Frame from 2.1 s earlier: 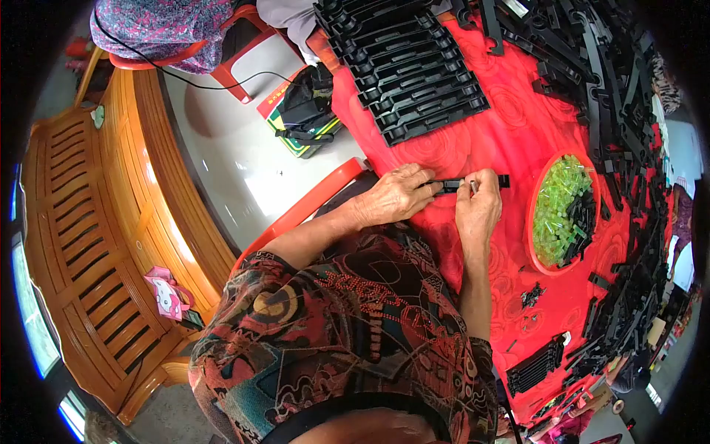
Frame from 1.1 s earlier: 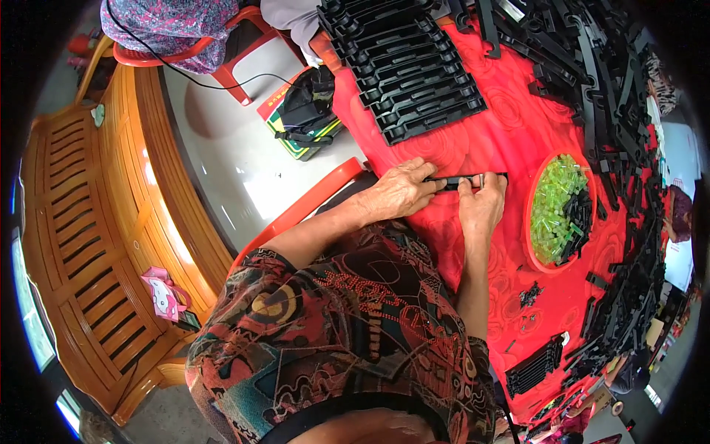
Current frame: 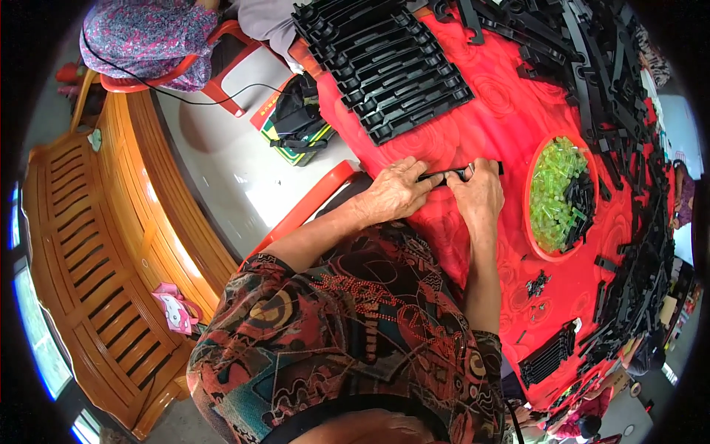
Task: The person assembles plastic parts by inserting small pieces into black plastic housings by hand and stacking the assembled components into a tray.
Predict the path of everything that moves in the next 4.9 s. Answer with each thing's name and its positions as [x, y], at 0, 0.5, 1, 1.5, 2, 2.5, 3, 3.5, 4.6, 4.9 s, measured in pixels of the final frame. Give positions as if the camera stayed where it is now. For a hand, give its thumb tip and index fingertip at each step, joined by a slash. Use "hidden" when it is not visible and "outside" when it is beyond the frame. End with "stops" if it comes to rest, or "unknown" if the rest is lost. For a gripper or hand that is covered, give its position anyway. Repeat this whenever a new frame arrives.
long black plastic housing: [450, 175] [449, 175] [448, 176] [446, 178] [448, 178] [451, 177] [453, 177] [453, 178] [451, 179] [451, 143]
thin metal hand tool: [470, 168] [462, 167] [476, 175] [483, 175] [489, 176] [479, 195] [468, 176] [463, 176] hidden hidden
left hand: [422, 197]/[441, 176] [421, 196]/[437, 176] [420, 192]/[429, 179] [414, 191]/[433, 176] [418, 194]/[444, 177] [425, 190]/[446, 175] [429, 190]/[447, 176] [428, 190]/[445, 178] [429, 192]/[444, 177] [423, 164]/[438, 142]
right hand: [452, 174]/[472, 171] [447, 175]/[468, 169] [458, 174]/[472, 176] [498, 175]/[491, 173] [484, 169]/[495, 166] [508, 176]/[495, 164] [518, 162]/[503, 154] [511, 158]/[495, 150] [519, 179]/[502, 172] [479, 196]/[472, 189]

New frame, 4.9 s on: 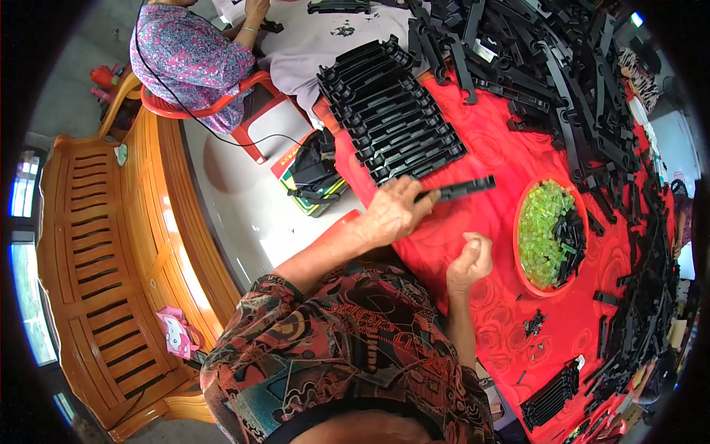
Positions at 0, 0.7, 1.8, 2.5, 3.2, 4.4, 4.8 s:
long black plastic housing: [446, 193] [367, 79] [367, 75] hidden hidden hidden hidden
long black plastic housing: [595, 223] [595, 223] [595, 223] [595, 223] [590, 224] [525, 222] [465, 217]
left hand: [422, 212]/[435, 193] [367, 103]/[373, 87] [364, 97]/[368, 87] [447, 221]/[445, 218] [438, 228]/[439, 222] [444, 226]/[441, 219] [444, 248]/[445, 217]
right hand: [472, 239]/[466, 234] [434, 221]/[441, 227] [433, 221]/[440, 226] [437, 228]/[441, 230] [594, 232]/[601, 225] [522, 220]/[523, 220] [467, 213]/[464, 220]

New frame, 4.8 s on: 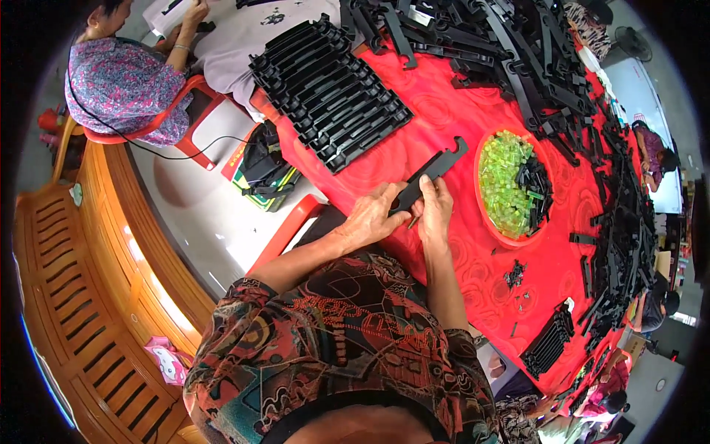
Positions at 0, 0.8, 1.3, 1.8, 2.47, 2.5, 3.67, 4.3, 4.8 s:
long black plastic housing: [423, 181] [404, 177] [408, 177] [407, 182] [408, 191] stops
thin metal hand tool: [414, 221] [471, 216] [493, 205] [487, 209] [432, 194] [432, 194] [416, 198] [439, 200] [410, 194]
small green level vial: hidden hidden hidden [464, 201] [407, 190] [407, 190] [404, 194] [407, 193] hidden
left hand: [407, 215]/[403, 184] [384, 193]/[387, 180] [385, 194]/[387, 182] [383, 197]/[385, 187] [385, 208]/[387, 196] [385, 208]/[387, 196] [389, 206]/[394, 196] stops
right hand: [424, 176]/[423, 184] [465, 213]/[463, 204] [489, 202]/[493, 192] [475, 198]/[479, 198] [418, 189]/[424, 191] [418, 189]/[424, 192] [417, 201]/[415, 189] [433, 198]/[431, 186] [455, 169]/[432, 165]

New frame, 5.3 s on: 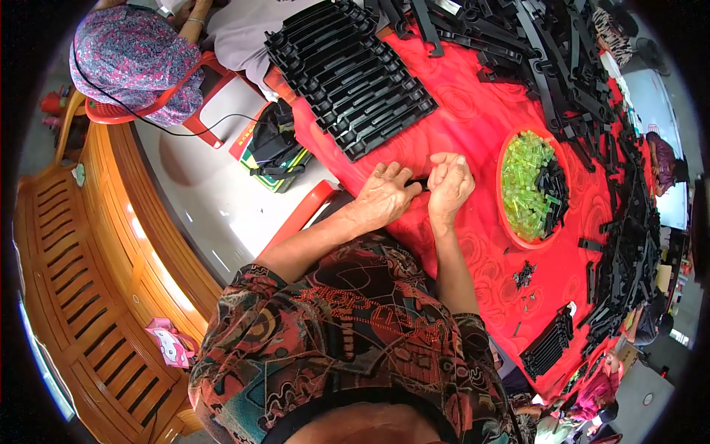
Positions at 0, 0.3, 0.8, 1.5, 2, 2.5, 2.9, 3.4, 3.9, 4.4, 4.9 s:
long black plastic housing: hidden hidden hidden hidden hidden hidden [499, 83] [499, 83] [499, 83] [524, 105] [457, 158]
thin metal hand tool: hidden hidden hidden [429, 187] [453, 193] [478, 199] hidden hidden hidden hidden hidden
left hand: [406, 198]/[412, 189] [405, 199]/[412, 187] [406, 197]/[412, 186] [407, 198]/[412, 187] [405, 197]/[410, 186] [408, 196]/[413, 172] [404, 189]/[400, 171] [403, 195]/[406, 176] [405, 194]/[406, 176] [409, 200]/[409, 167] [417, 191]/[406, 152]
right hand: [463, 154]/[434, 157] [456, 154]/[426, 159] [456, 150]/[428, 155] [472, 155]/[445, 157] [452, 156]/[425, 160] [510, 178]/[506, 173] [576, 171]/[571, 160] [544, 111]/[552, 111] [538, 111]/[548, 107] [549, 123]/[556, 120] [489, 161]/[487, 153]

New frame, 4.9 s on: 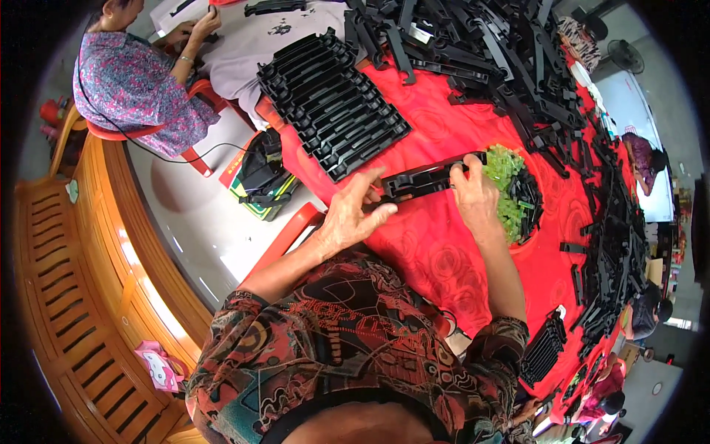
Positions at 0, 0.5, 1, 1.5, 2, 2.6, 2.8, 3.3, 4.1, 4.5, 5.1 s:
long black plastic housing: [430, 175] [440, 167] [461, 122] stops
thin metal hand tool: hidden [487, 223] hidden hidden hidden hidden hidden hidden [437, 240] [445, 223] [438, 201]
small black plastic clip: hidden hidden hidden hidden hidden hidden [526, 236] [492, 235] [412, 233] [414, 215] [410, 200]
left hand: [394, 207]/[382, 172] [414, 140]/[401, 147] [447, 156]/[433, 124] [393, 207]/[395, 186] [392, 204]/[395, 180] [398, 208]/[405, 183] [402, 214]/[409, 191] [421, 228]/[417, 231] [404, 237]/[400, 242] [387, 226]/[387, 212] [377, 223]/[385, 210]
right hand: [460, 176]/[458, 168] [486, 199]/[491, 190] [500, 230]/[503, 227] [534, 237]/[537, 235] [524, 243]/[528, 240] [522, 236]/[526, 239] [521, 233]/[526, 234] [493, 231]/[497, 227] [419, 233]/[423, 230] [423, 216]/[425, 219] [420, 198]/[424, 199]

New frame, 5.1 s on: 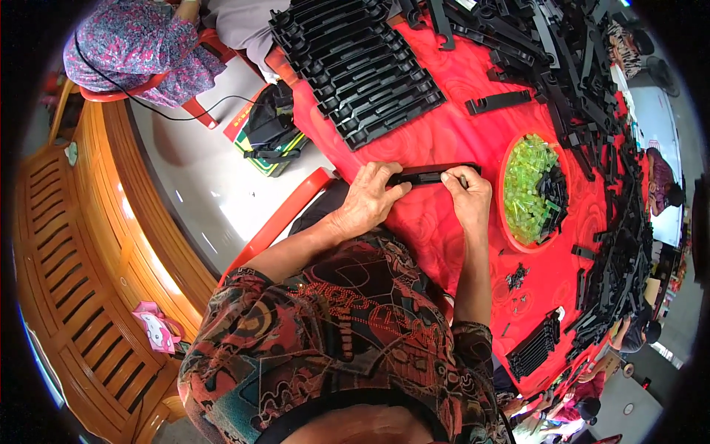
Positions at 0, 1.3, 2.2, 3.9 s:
thin metal hand tool: [464, 182] [446, 176] [453, 176] [448, 176]
left hand: [394, 198]/[406, 185] [411, 188]/[417, 175] [421, 183]/[423, 173] [422, 185]/[428, 173]
right hand: [445, 176]/[449, 177] [435, 175]/[448, 176] [439, 171]/[449, 174] [492, 162]/[476, 153]

